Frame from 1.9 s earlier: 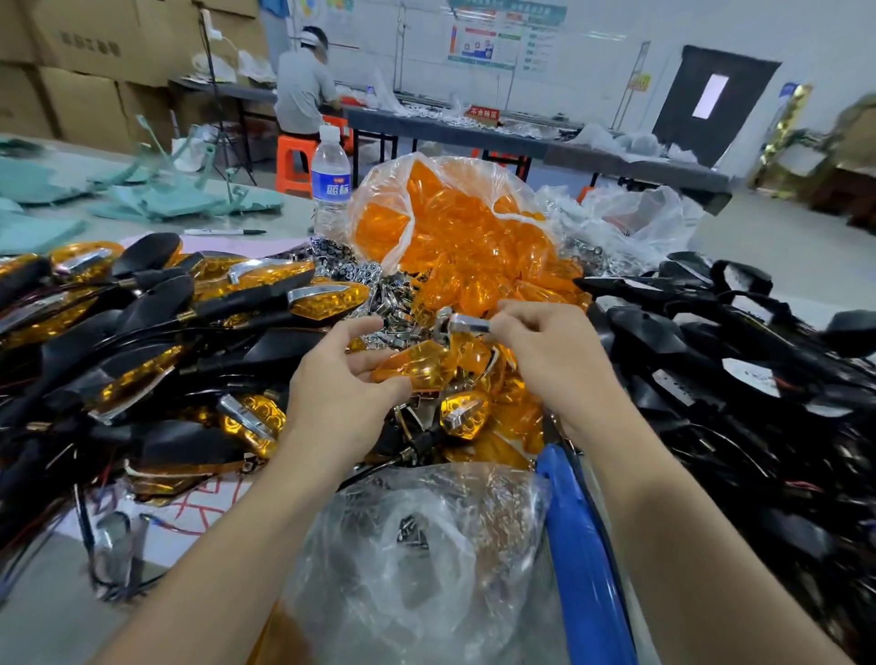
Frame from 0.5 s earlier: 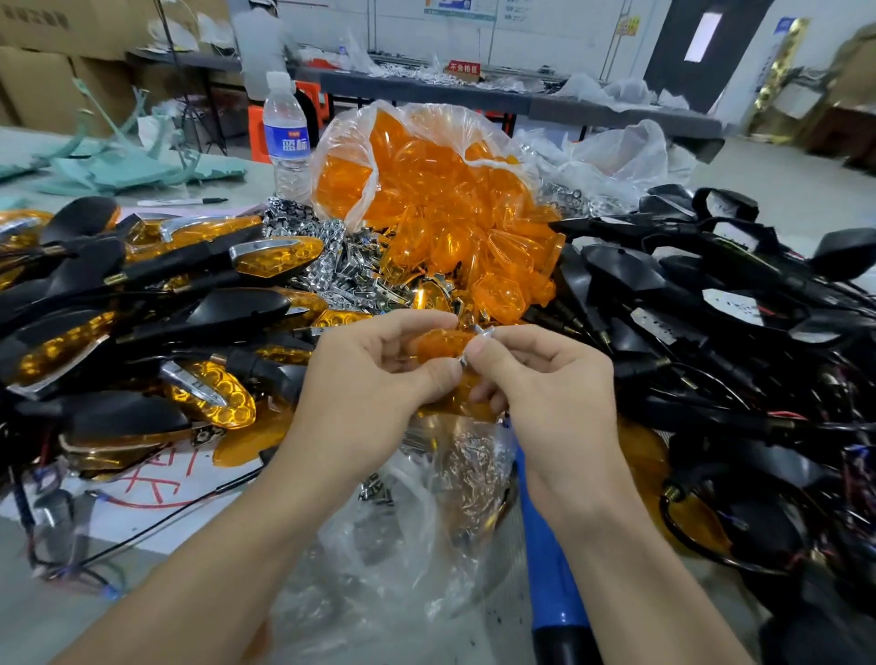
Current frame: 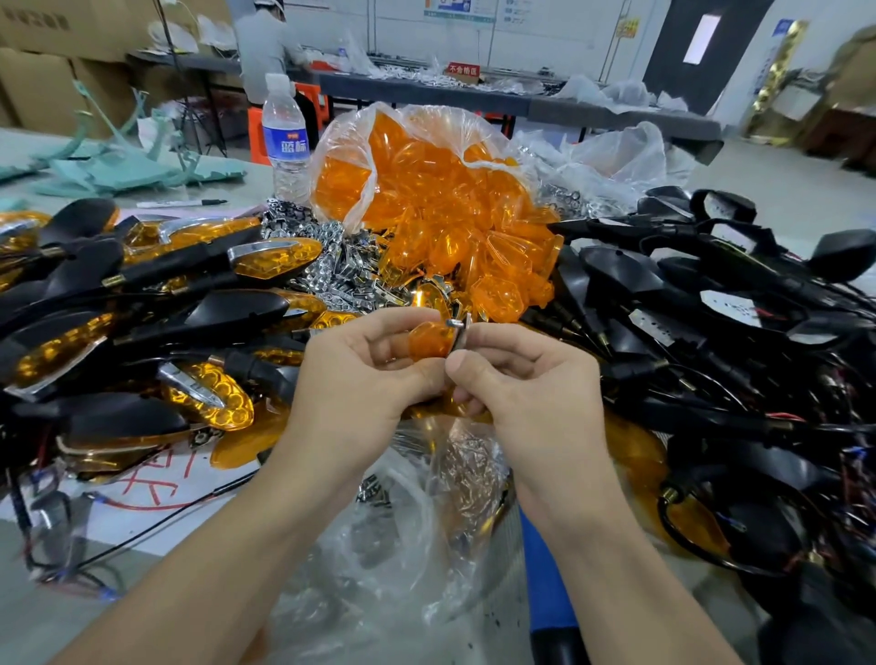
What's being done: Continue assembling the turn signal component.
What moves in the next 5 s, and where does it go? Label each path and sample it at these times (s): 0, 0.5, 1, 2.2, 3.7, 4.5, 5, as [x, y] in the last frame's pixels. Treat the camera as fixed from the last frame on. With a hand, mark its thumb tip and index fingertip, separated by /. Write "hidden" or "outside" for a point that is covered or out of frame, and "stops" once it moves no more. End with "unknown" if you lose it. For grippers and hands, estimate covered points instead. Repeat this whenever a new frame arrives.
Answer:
amber lens cover: [431, 341] [435, 355] [431, 359] [428, 337] [402, 346] [446, 411] [446, 411]
chrome trim strip: [458, 336] [470, 336] [454, 354] [448, 355] [395, 339] [429, 396] [429, 396]
black signal housing with cable: hidden hidden hidden hidden [586, 381] [407, 320] [342, 305]
left hand: [461, 364]/[439, 318] [424, 351]/[423, 306] [428, 357]/[427, 306] [422, 333]/[419, 292] [431, 334]/[414, 294] [401, 310]/[434, 315] [326, 290]/[342, 292]
right hand: [449, 363]/[452, 343] [471, 351]/[462, 335] [462, 360]/[445, 358] [465, 357]/[471, 347] [600, 392]/[564, 346] [407, 328]/[408, 318] [649, 370]/[621, 377]

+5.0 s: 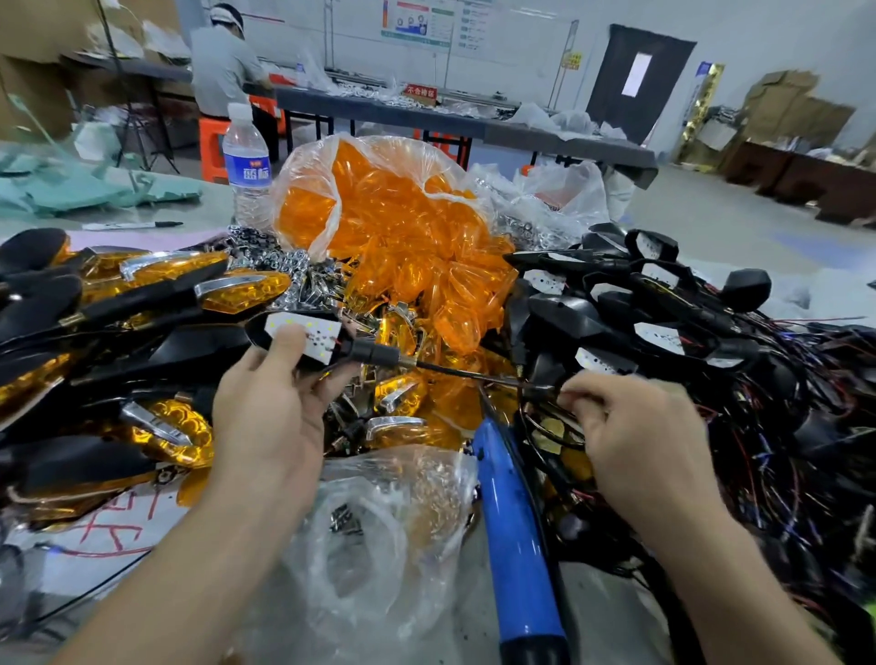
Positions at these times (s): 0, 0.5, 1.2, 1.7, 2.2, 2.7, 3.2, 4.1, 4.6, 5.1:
black signal housing with cable: [308, 340] [323, 355] [393, 402] [383, 411] [328, 377] [313, 370] [333, 374] [365, 410] [357, 422] [373, 423]
chrome multi-hole reflector: hidden hidden hidden hidden hidden hidden [377, 291] [391, 391] [370, 393] [375, 401]
left hand: [292, 326]/[308, 327] [315, 334]/[337, 327] [393, 368]/[419, 339] [383, 365]/[414, 375] [321, 332]/[345, 328] [305, 325]/[329, 310] [321, 331]/[341, 339] [359, 347]/[379, 340] [348, 347]/[374, 339] [366, 356]/[393, 350]
right hand: [590, 392]/[566, 399] [530, 531]/[499, 504] [402, 395]/[400, 375] [389, 384]/[391, 393] [350, 310]/[327, 322] [307, 331]/[301, 319] [400, 288]/[397, 276] [404, 393]/[400, 380] [388, 400]/[377, 405] [385, 403]/[383, 406]

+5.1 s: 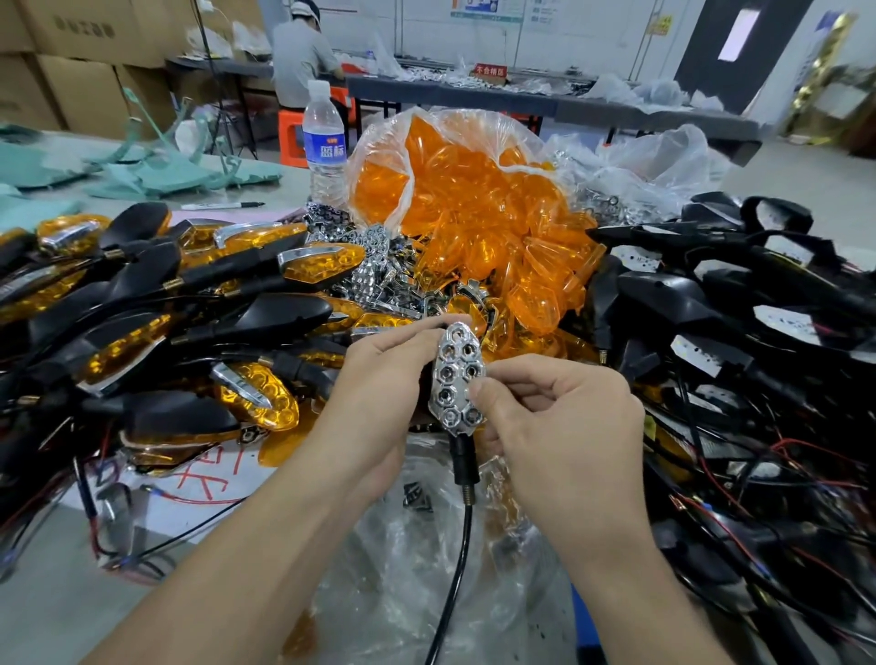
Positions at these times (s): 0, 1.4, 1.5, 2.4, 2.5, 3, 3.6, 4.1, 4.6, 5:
black signal housing with cable: [452, 400] [480, 383] [480, 383] [485, 394] [480, 393] [466, 396] [410, 329] [422, 313] [422, 312] [419, 320]
chrome multi-hole reflector: [456, 377] [472, 363] [472, 363] [480, 368] [475, 365] [461, 372] [401, 313] [413, 294] [413, 295] [412, 302]
left hand: [447, 331]/[476, 325] [470, 358]/[483, 320] [470, 361]/[482, 323] [473, 360]/[505, 338] [466, 357]/[502, 343] [458, 331]/[483, 344] [375, 280]/[387, 251] [451, 335]/[411, 225] [452, 338]/[410, 231] [428, 314]/[412, 237]
right hand: [467, 380]/[468, 381] [444, 389]/[460, 337] [445, 392]/[465, 342] [488, 373]/[481, 354] [482, 382]/[477, 353] [467, 386]/[469, 357] [457, 421]/[458, 452] [455, 408]/[476, 463] [457, 401]/[466, 372] [455, 409]/[449, 375]

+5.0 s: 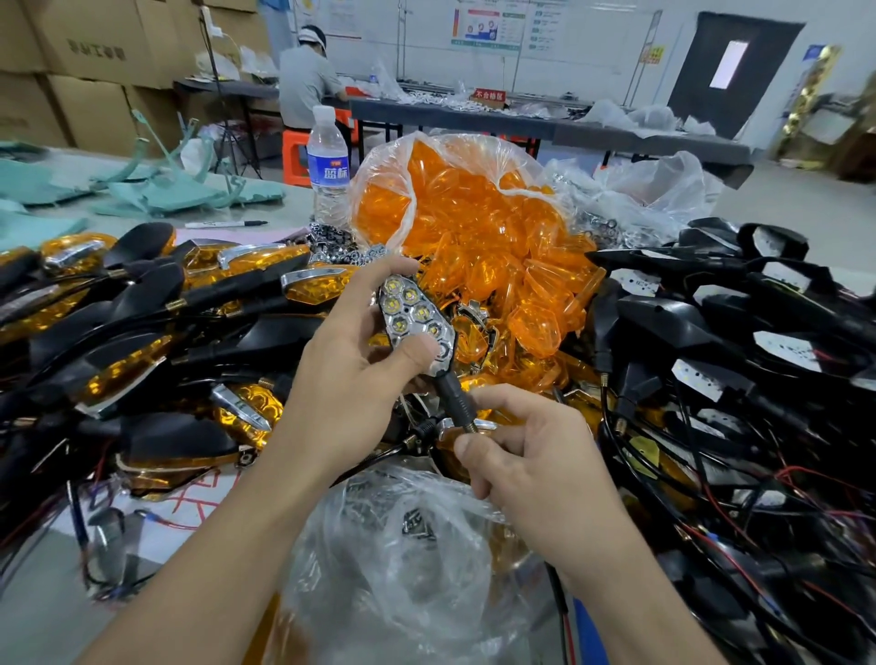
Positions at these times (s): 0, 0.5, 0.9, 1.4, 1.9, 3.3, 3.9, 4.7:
amber lens cover: hidden hidden hidden hidden hidden [463, 448] [426, 390] [461, 403]
chrome trim strip: hidden hidden hidden hidden hidden [448, 429] [414, 397] [480, 414]
black signal housing with cable: [422, 343] [487, 402] [493, 423] [478, 439] [479, 413] [335, 367] [418, 424] [442, 423]
chrome multi-hole reflector: [415, 325] [479, 378] [490, 403] [473, 425] [474, 396] [329, 347] [417, 425] [439, 412]
left hand: [430, 337]/[416, 262] [498, 391]/[505, 314] [495, 387]/[516, 352] [465, 361]/[496, 367] [468, 343]/[474, 328] [319, 306]/[351, 304] [429, 357]/[453, 358] [456, 348]/[476, 354]
right hand: [456, 433]/[451, 399] [514, 371]/[485, 356] [501, 385]/[487, 358] [478, 401]/[481, 373] [474, 397]/[477, 369] [476, 467]/[460, 429] [454, 410]/[417, 357] [449, 468]/[465, 392]

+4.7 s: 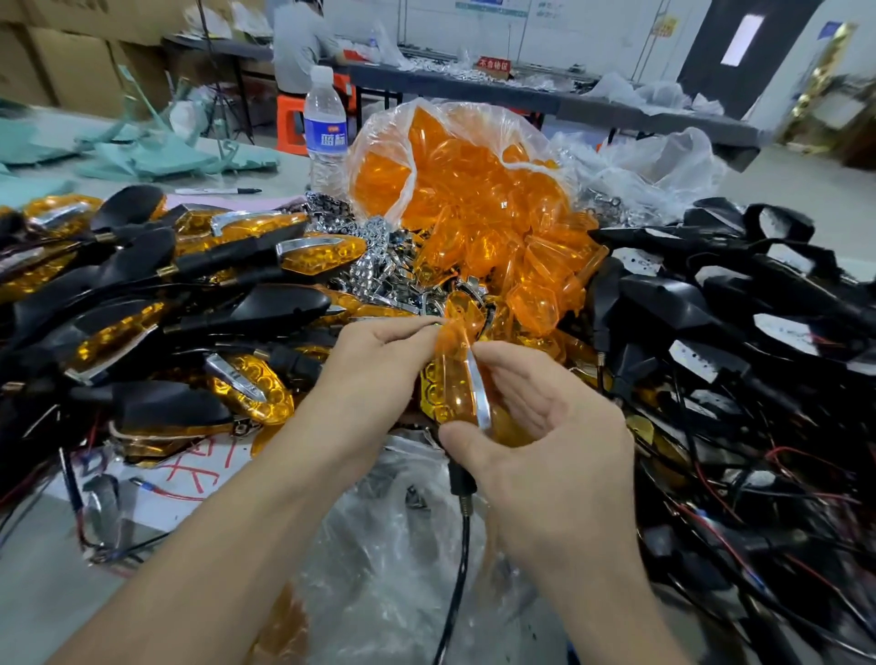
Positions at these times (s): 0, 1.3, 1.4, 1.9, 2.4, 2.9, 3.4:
amber lens cover: [458, 377] [486, 373] [486, 373] [484, 372] [471, 371] stops
chrome trim strip: [478, 388] [501, 377] [503, 377] [500, 376] [486, 386] [468, 389] [464, 386]
black signal housing with cable: [438, 398] [459, 387] [459, 387] [459, 386] [474, 391] [482, 392] [511, 367]
left hand: [454, 322]/[474, 328] [463, 365]/[472, 321] [463, 365]/[472, 320] [468, 365]/[481, 319] [458, 338]/[480, 319] [455, 331]/[487, 314] [479, 340]/[489, 318]
right hand: [445, 441]/[464, 365] [472, 424]/[491, 337] [476, 424]/[497, 337] [474, 426]/[492, 343] [479, 376]/[505, 316] [482, 376]/[488, 319] [468, 395]/[496, 337]

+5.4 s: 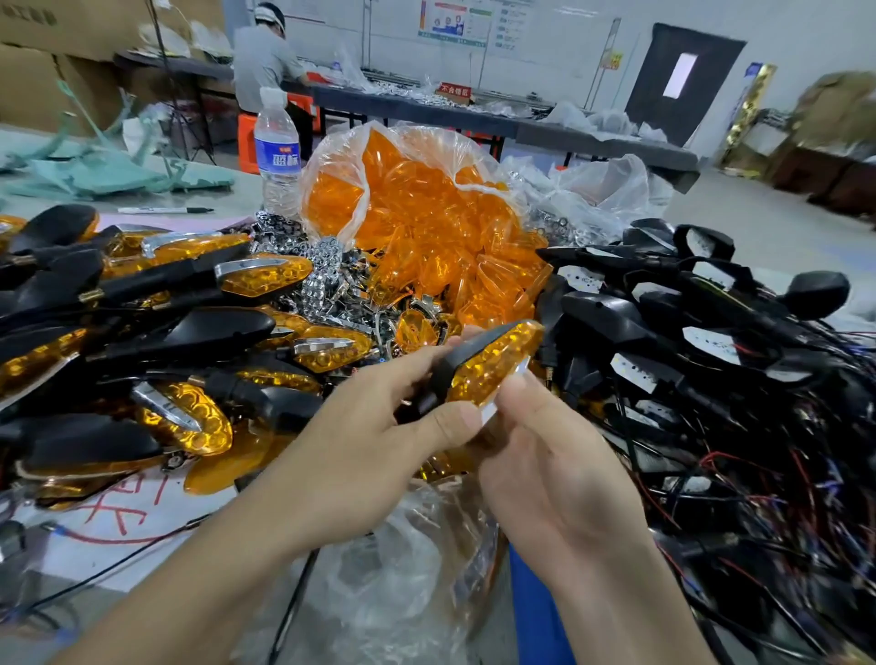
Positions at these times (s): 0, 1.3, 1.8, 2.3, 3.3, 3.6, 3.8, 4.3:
amber lens cover: [493, 365] [427, 429] [422, 431] [445, 426] [376, 359] [359, 343] [366, 349] [383, 365]
chrome trim strip: [504, 388] [428, 412] [425, 417] [451, 386] hidden hidden hidden hidden
black signal housing with cable: [454, 363] [445, 385] [441, 388] [451, 389] [331, 297] [360, 306] [371, 313] [390, 328]
right hand: [479, 382]/[451, 360] [427, 403]/[416, 354] [435, 397]/[410, 358] [461, 375]/[426, 384] [380, 519]/[336, 530] [382, 517]/[360, 532] [382, 522]/[374, 554] [363, 509]/[351, 518]

